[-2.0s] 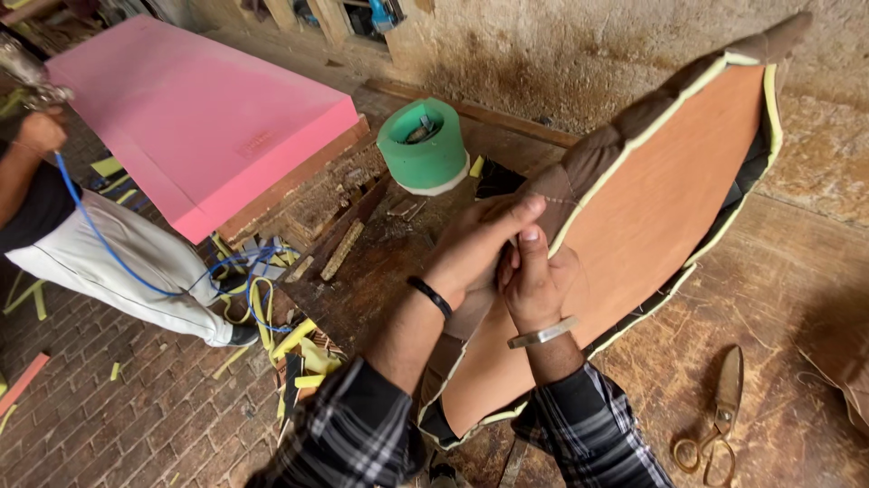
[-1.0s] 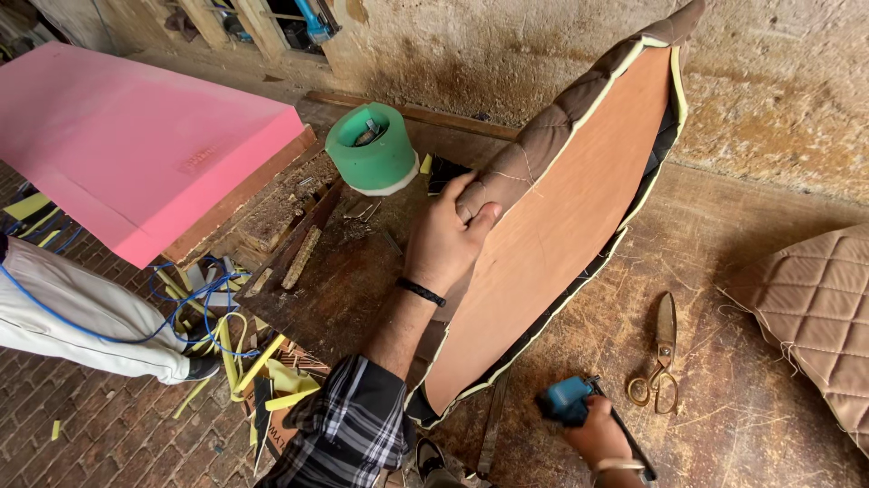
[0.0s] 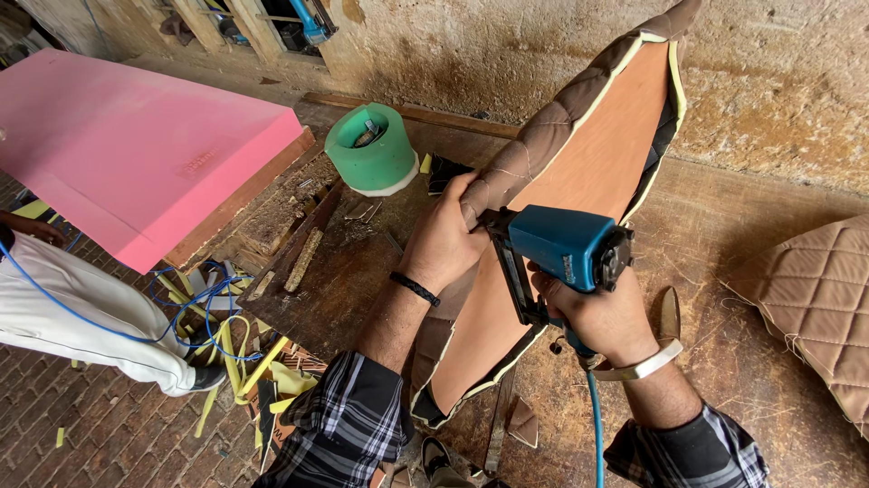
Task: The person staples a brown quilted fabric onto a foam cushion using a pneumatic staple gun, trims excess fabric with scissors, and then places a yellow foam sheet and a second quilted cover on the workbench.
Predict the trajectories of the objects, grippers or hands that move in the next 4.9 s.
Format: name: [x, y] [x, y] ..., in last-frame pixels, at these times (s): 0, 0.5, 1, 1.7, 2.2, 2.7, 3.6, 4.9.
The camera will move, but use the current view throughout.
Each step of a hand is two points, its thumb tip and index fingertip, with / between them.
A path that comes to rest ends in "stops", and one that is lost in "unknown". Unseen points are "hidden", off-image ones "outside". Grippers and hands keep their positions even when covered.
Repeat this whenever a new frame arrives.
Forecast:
plywood cushion panel with brown quilted cover: [563, 210] [514, 259] [514, 250] [525, 228] [503, 264] [520, 275] [523, 268] [514, 260]
blue pneumatic staple gun: [559, 258] [589, 326] [586, 390] [586, 390] [586, 390] [655, 325] [740, 160] [694, 163]
left hand: [482, 226]/[474, 172] [440, 265]/[424, 210] [516, 124]/[536, 126] [628, 106]/[635, 78] [599, 139]/[619, 84] [630, 144]/[653, 74] [610, 166]/[647, 77] [561, 173]/[595, 102]
right hand: [540, 279]/[541, 260] [580, 356]/[593, 342] [588, 292]/[586, 295] [645, 108]/[632, 127] [563, 371]/[586, 375] [624, 337]/[632, 347] [690, 196]/[698, 182] [657, 210]/[660, 197]

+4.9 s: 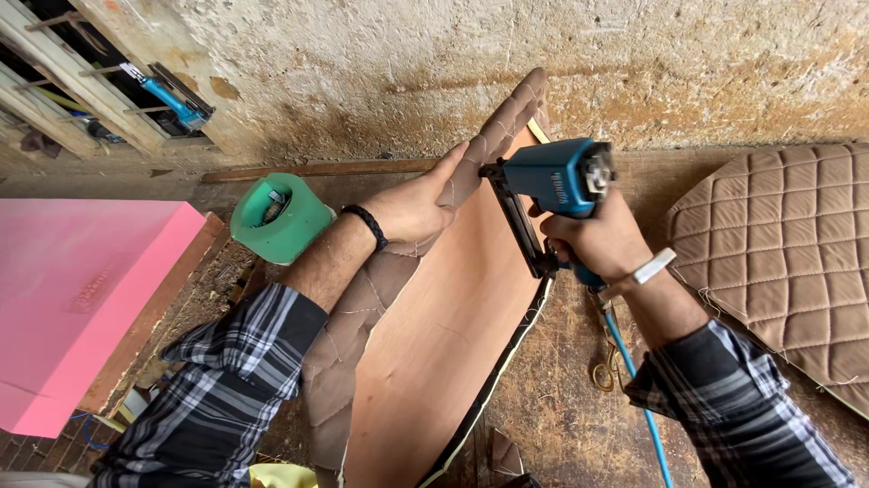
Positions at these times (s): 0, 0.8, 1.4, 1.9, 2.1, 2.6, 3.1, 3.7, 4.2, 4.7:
plywood cushion panel with brown quilted cover: [432, 312] [428, 308] [421, 310] [424, 307] [426, 305] [436, 296] [427, 289] [422, 318] [428, 335] [396, 302]
blue pneumatic staple gun: [550, 190] [527, 237] [494, 266] [475, 252] [473, 274] [460, 309] [554, 389] [614, 444] [622, 442] [622, 442]
left hand: [449, 215]/[460, 138] [449, 247]/[437, 165] [404, 260]/[401, 182] [409, 282]/[395, 182] [402, 225]/[406, 182] [396, 211]/[416, 185] [276, 322]/[315, 300] [310, 357]/[324, 349] [338, 394]/[358, 386] [308, 431]/[323, 416]
right hand: [545, 229]/[544, 215] [524, 272]/[525, 236] [497, 302]/[493, 264] [472, 287]/[475, 266] [467, 312]/[479, 270] [454, 347]/[459, 315] [560, 421]/[565, 386] [614, 486]/[609, 448] [522, 392]/[531, 413] [500, 262]/[544, 243]

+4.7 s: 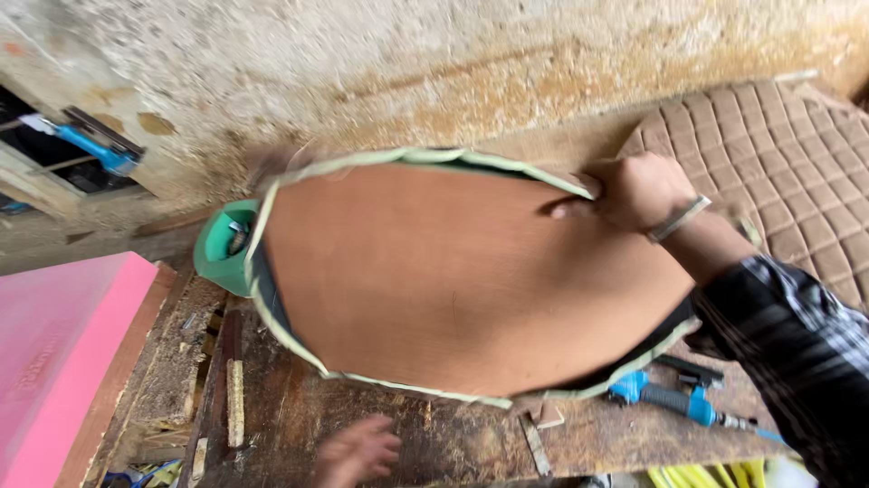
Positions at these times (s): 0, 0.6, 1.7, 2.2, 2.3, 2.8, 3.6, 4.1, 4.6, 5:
plywood cushion panel with brown quilted cover: [462, 278] [490, 303] [498, 252] [490, 280] [489, 279] [493, 293] [490, 294] [490, 282] [475, 287] [470, 280]
blue pneumatic staple gun: [652, 386] [652, 386] [652, 386] [652, 387] [645, 377] [633, 375] [634, 216] [621, 131] [598, 228] [544, 314]
left hand: [374, 444]/[382, 426] [437, 423]/[419, 298] [523, 131]/[512, 100] [513, 166]/[496, 102] [517, 165]/[499, 101] [531, 168]/[512, 101] [525, 171]/[507, 104] [525, 170]/[504, 99] [504, 164]/[492, 83] [489, 118]/[465, 64]
right hand: [565, 213]/[595, 192] [545, 173]/[529, 115] [545, 134]/[539, 158] [609, 354]/[622, 338] [628, 391]/[648, 349] [635, 323]/[638, 315] [628, 236]/[629, 215] [602, 162]/[601, 150] [586, 249]/[582, 233] [549, 343]/[548, 316]

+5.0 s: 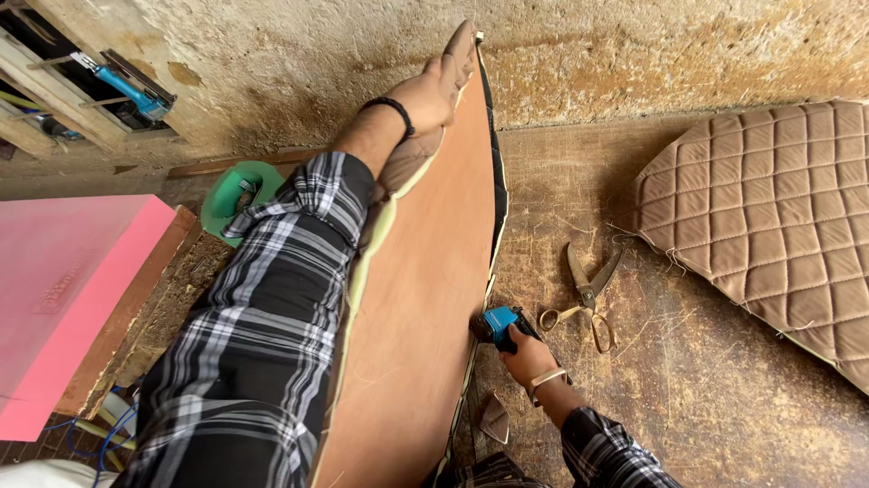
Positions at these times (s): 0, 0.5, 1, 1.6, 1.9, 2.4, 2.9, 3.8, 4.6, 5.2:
plywood cushion panel with brown quilted cover: [414, 285] [395, 298] [388, 293] [386, 279] [403, 292] [396, 291] [391, 289] [376, 306] [383, 309] [374, 301]
blue pneumatic staple gun: [502, 328] [493, 349] [498, 331] [502, 321] [517, 239] [487, 154] [470, 183] [474, 189] [452, 232] [437, 306]
left hand: [451, 119]/[434, 57] [383, 126]/[408, 121] [414, 156]/[410, 130] [404, 162]/[392, 95] [414, 184]/[404, 116] [407, 184]/[395, 108] [422, 213]/[385, 110] [377, 240]/[366, 161] [382, 271]/[354, 181] [339, 313]/[324, 228]
right hand: [503, 358]/[512, 330] [436, 138]/[410, 188] [427, 155]/[416, 173] [511, 356]/[517, 329] [507, 263]/[517, 252] [477, 185]/[475, 175] [466, 216]/[471, 213] [472, 231]/[471, 219] [447, 284]/[445, 264] [439, 357]/[430, 306]

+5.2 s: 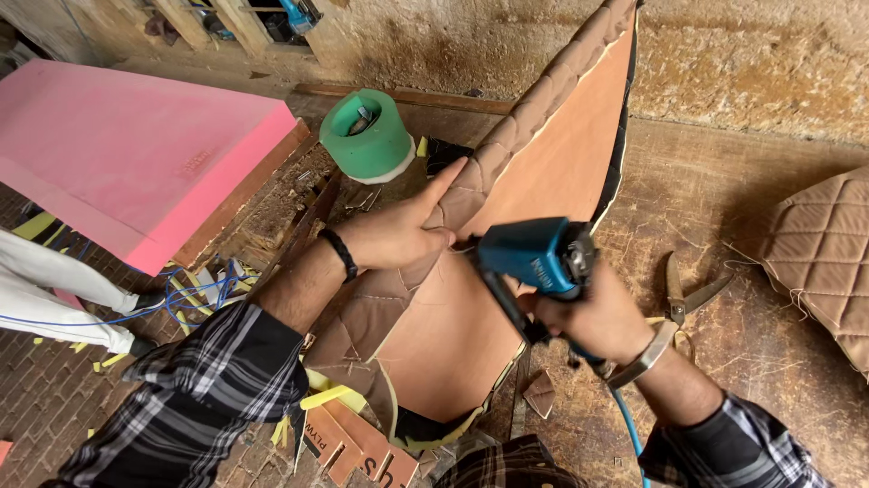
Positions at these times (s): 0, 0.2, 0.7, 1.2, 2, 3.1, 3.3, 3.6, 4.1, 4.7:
plywood cushion panel with brown quilted cover: [482, 237] [477, 242] [479, 245] [477, 242] [470, 251] [434, 241] [490, 291] [525, 327] [535, 322] [456, 250]
blue pneumatic staple gun: [532, 264] [573, 219] [532, 250] [510, 287] [482, 319] [513, 353] [552, 391] [600, 444] [618, 456] [611, 442]
left hand: [448, 238]/[454, 156] [443, 240]/[448, 157] [452, 260]/[455, 142] [398, 279]/[407, 207] [371, 252]/[396, 205] [344, 230]/[362, 216] [394, 331]/[403, 313] [433, 413]/[429, 381] [424, 268]/[425, 271] [373, 261]/[370, 253]
right hand: [531, 306]/[534, 258] [553, 260]/[554, 229] [520, 283]/[529, 251] [499, 337]/[504, 297] [474, 353]/[472, 310] [481, 379]/[504, 372] [506, 407]/[533, 420] [556, 454]/[576, 477] [583, 466]/outside [589, 463]/[609, 462]

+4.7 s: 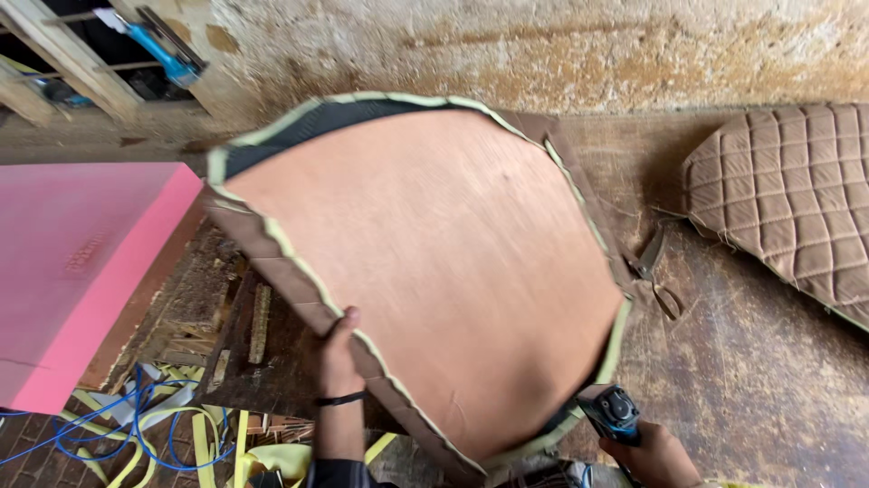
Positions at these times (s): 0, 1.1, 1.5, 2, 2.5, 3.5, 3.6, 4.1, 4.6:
plywood cushion panel with brown quilted cover: [434, 278] [386, 291] [380, 286] [368, 283] [423, 276] [480, 278] [481, 285] [435, 284] [447, 266]
blue pneumatic staple gun: [611, 415] [620, 401] [632, 384] [632, 384] [632, 384] [524, 323] [507, 340] [465, 313] [596, 228]
left hand: [352, 314]/[341, 307] [232, 286]/[228, 220] [236, 287]/[225, 253] [188, 256]/[245, 218] [272, 275]/[246, 207] [352, 308]/[308, 211] [350, 320]/[312, 213] [326, 312]/[284, 202] [286, 314]/[278, 191]
right hand: [608, 442]/[621, 435] [183, 177]/[231, 269] [196, 234]/[238, 286] [258, 266]/[278, 308] [482, 335]/[498, 332] [512, 378]/[497, 322] [489, 387]/[475, 319] [459, 378]/[442, 311] [567, 274]/[582, 290]

